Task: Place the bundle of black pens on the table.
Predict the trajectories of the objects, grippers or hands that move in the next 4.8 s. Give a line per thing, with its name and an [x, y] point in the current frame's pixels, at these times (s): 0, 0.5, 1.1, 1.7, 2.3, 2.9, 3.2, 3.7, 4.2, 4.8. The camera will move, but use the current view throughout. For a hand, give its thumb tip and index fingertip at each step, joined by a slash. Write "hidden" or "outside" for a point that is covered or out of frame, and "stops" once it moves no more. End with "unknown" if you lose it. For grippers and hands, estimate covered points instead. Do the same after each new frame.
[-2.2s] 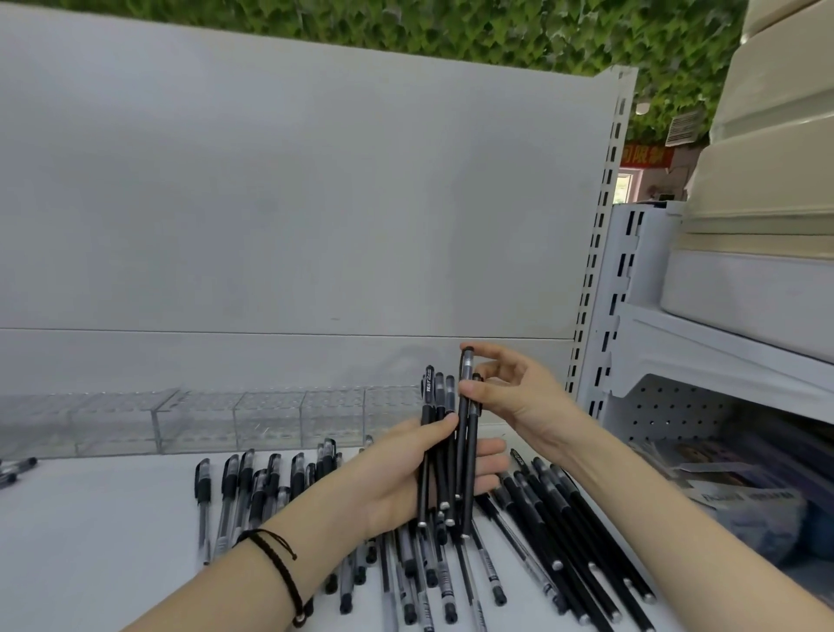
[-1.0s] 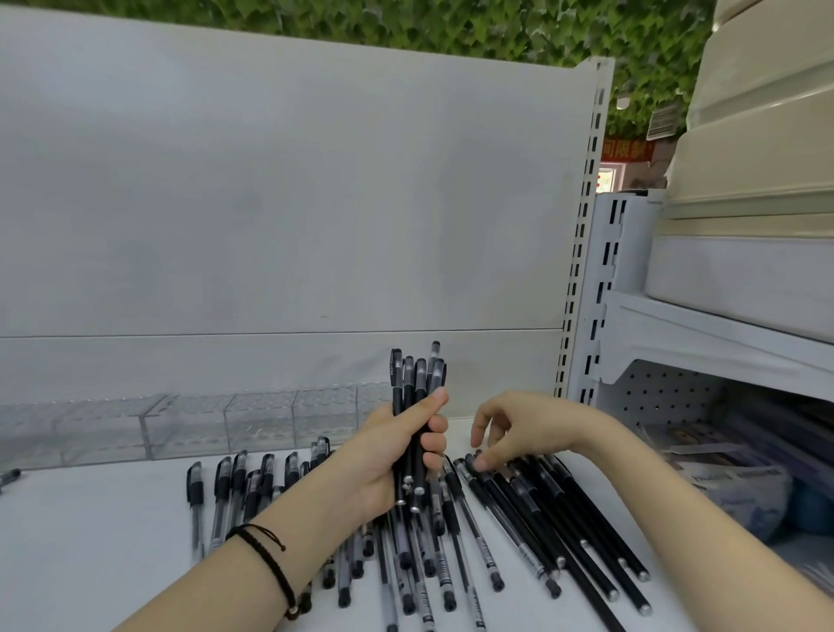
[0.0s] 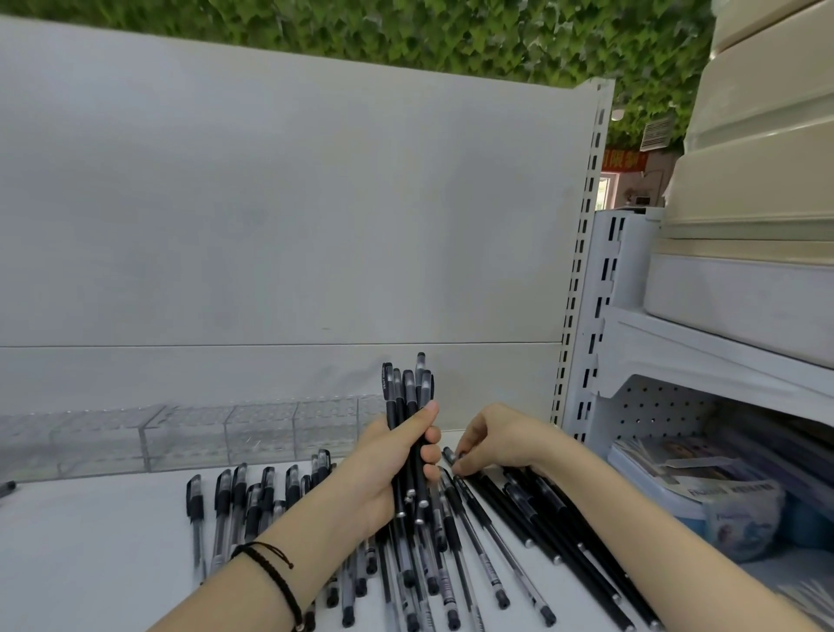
bundle of black pens: [408, 439] [408, 439] [406, 437] [413, 440] [437, 449] [423, 443] [418, 440] [418, 441] [421, 444] [435, 446]
left hand: [445, 402]/[437, 415] [442, 404]/[434, 412] [438, 400]/[434, 411] [440, 405]/[454, 419] [482, 422]/[470, 427] [463, 412]/[445, 426] [458, 409]/[443, 427] [459, 406]/[449, 427] [451, 420]/[461, 429] [466, 422]/[477, 429]
right hand: [448, 471]/[457, 458] [452, 451]/[454, 436] [439, 461]/[444, 451] [460, 376]/[449, 367] [449, 384]/[453, 375] [493, 487]/[503, 465] [460, 459]/[478, 445] [472, 471]/[482, 451] [468, 396]/[475, 400] [452, 387]/[459, 394]

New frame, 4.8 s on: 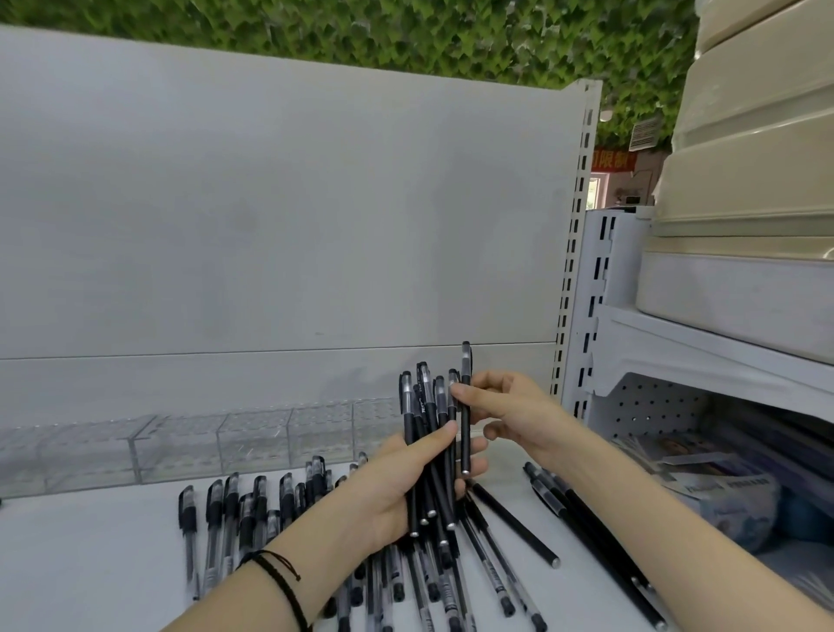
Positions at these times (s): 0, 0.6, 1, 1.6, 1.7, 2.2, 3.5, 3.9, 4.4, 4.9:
bundle of black pens: [431, 450] [409, 445] [407, 451] [412, 449] [414, 450] [430, 454] [458, 393] [466, 397] [442, 364] [291, 398]
left hand: [462, 424]/[473, 430] [445, 400]/[446, 421] [448, 406]/[447, 420] [453, 416]/[454, 436] [452, 417]/[453, 441] [467, 424]/[483, 450] [500, 385]/[499, 381] [500, 404]/[494, 384] [472, 366]/[466, 367] [309, 422]/[306, 403]
right hand: [447, 389]/[454, 395] [452, 454]/[462, 453] [457, 473]/[457, 463] [467, 461]/[458, 445] [470, 441]/[458, 429] [461, 389]/[449, 375] [487, 341]/[470, 316] [490, 360]/[480, 333] [482, 383]/[472, 369] [404, 447]/[390, 434]

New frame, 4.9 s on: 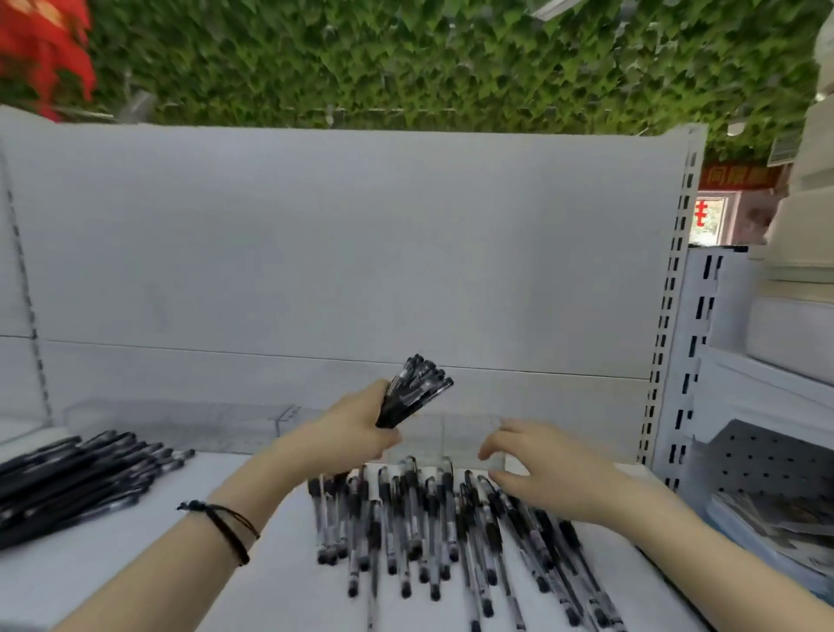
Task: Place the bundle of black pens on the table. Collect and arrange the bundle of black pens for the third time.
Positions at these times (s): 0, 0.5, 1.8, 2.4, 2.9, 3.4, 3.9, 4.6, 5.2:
bundle of black pens: [401, 401] [110, 443] [59, 495] hidden hidden hidden hidden hidden hidden
small bundle of black pens: [678, 574] [678, 574] [678, 574] [678, 574] [678, 574] [665, 563] [644, 545] [602, 485] [534, 461]
left hand: [414, 424]/[411, 407] [97, 448]/[103, 431] [224, 509]/[222, 478] [505, 472]/[501, 440] [574, 461]/[563, 437] [564, 474]/[553, 457] [555, 465]/[545, 454] [562, 441]/[571, 455] [551, 429]/[563, 442]
right hand: [492, 458]/[479, 445] [269, 476]/[272, 452] [313, 483]/[321, 447] [578, 481]/[568, 442] [611, 518]/[644, 511] [592, 512]/[620, 489] [572, 509]/[608, 490] [566, 428]/[579, 444] [589, 510]/[608, 502]

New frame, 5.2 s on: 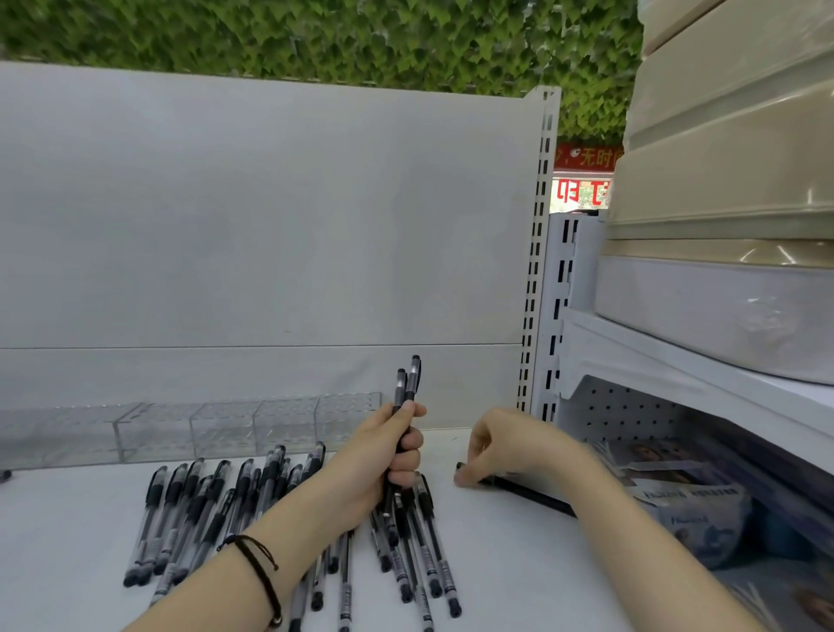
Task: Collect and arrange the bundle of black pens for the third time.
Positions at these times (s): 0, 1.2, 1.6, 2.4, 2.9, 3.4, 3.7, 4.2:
small bundle of black pens: [400, 437] [260, 398] outside outside stops
pile of clear pens with black caps: [289, 515] [289, 515] [289, 515] [289, 515] [289, 515] [308, 528] [326, 528] [346, 526]
left hand: [414, 402]/[425, 414] [247, 399]/[245, 415] outside outside [146, 489]/[141, 473] [248, 496]/[236, 472] [291, 494]/[276, 487] [317, 479]/[317, 449]
right hand: [453, 478]/[474, 468] [306, 427]/[321, 400] [111, 469]/[140, 429] [80, 497]/[114, 459] [309, 460]/[333, 431] [380, 480]/[429, 495] [377, 479]/[418, 487] [394, 470]/[432, 485]

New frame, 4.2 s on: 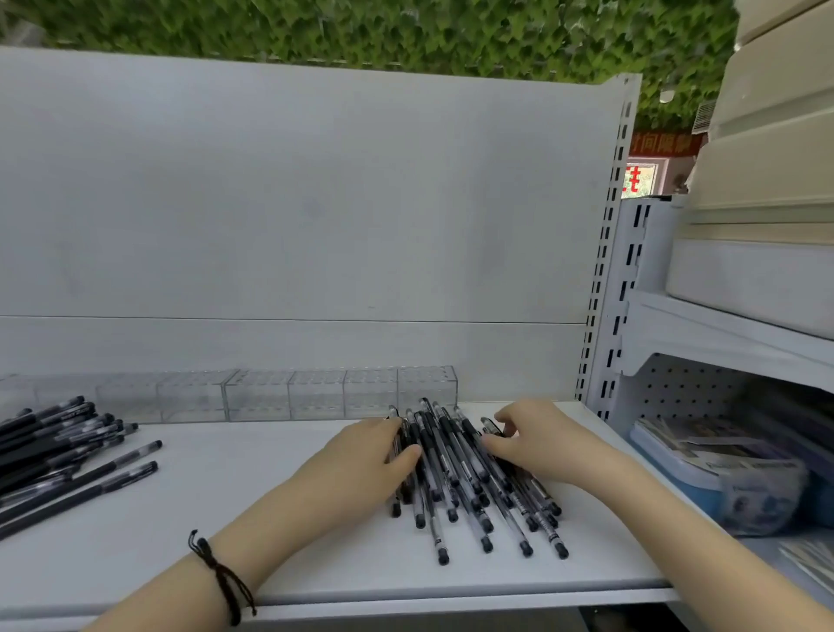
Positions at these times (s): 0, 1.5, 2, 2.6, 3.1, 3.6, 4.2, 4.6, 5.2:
pile of clear pens with black caps: [463, 472] [399, 445] stops
bundle of clear pens with black caps: hidden hidden [395, 408] [356, 411] [360, 420] [361, 419] [351, 410] [339, 411] [348, 418]
left hand: [421, 435]/[409, 412] [362, 403]/[370, 408] [392, 396]/[416, 407] [368, 386]/[381, 393] [369, 392]/[381, 397] [373, 396]/[388, 395] [367, 376]/[385, 387] [365, 375]/[357, 393] [369, 384]/[376, 396]
right hand: [481, 432]/[516, 446] [401, 412]/[431, 402] [372, 360]/[385, 371] [429, 411]/[459, 415] [428, 417]/[446, 414] [396, 357]/[401, 369] [380, 342]/[389, 377] [398, 422]/[443, 425] [391, 436]/[415, 414]

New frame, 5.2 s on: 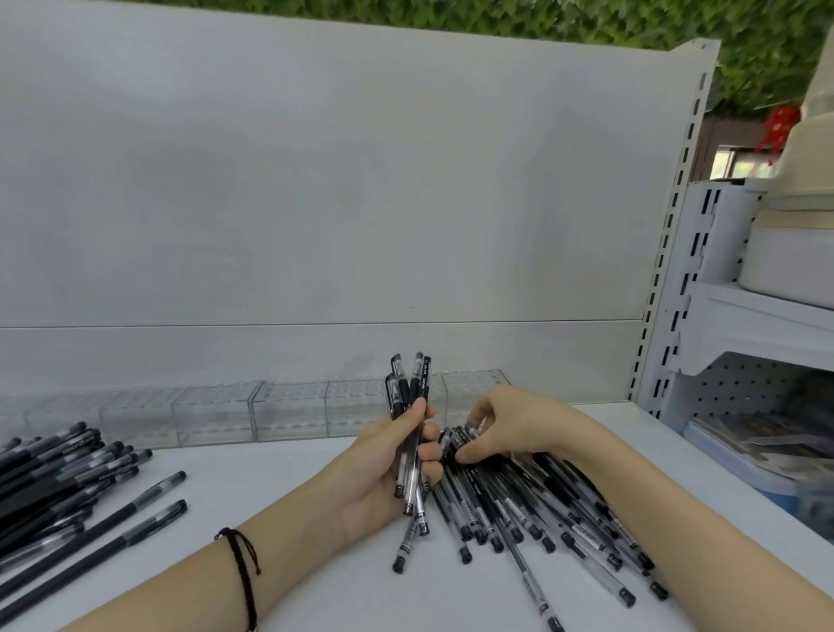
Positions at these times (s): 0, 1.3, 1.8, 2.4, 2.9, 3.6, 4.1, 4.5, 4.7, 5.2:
bundle of clear pens with black caps: [412, 440] [427, 438] [391, 423] [372, 428] [405, 448] [396, 442] [388, 438] [394, 449] [399, 450] [418, 455]
left hand: [434, 401]/[439, 414] [450, 407]/[471, 424] [427, 381]/[424, 399] [411, 389]/[397, 413] [449, 411]/[449, 422] [436, 410]/[443, 400] [431, 397]/[430, 397] [427, 412]/[435, 423] [435, 414]/[453, 429] [459, 419]/[460, 433]
right hand: [451, 455]/[468, 426] [446, 371]/[433, 369] [445, 357]/[436, 381] [447, 445]/[452, 440] [433, 391]/[426, 389] [447, 450]/[472, 442] [446, 451]/[465, 440] [446, 388]/[438, 393] [444, 382]/[433, 387] [429, 389]/[428, 375]

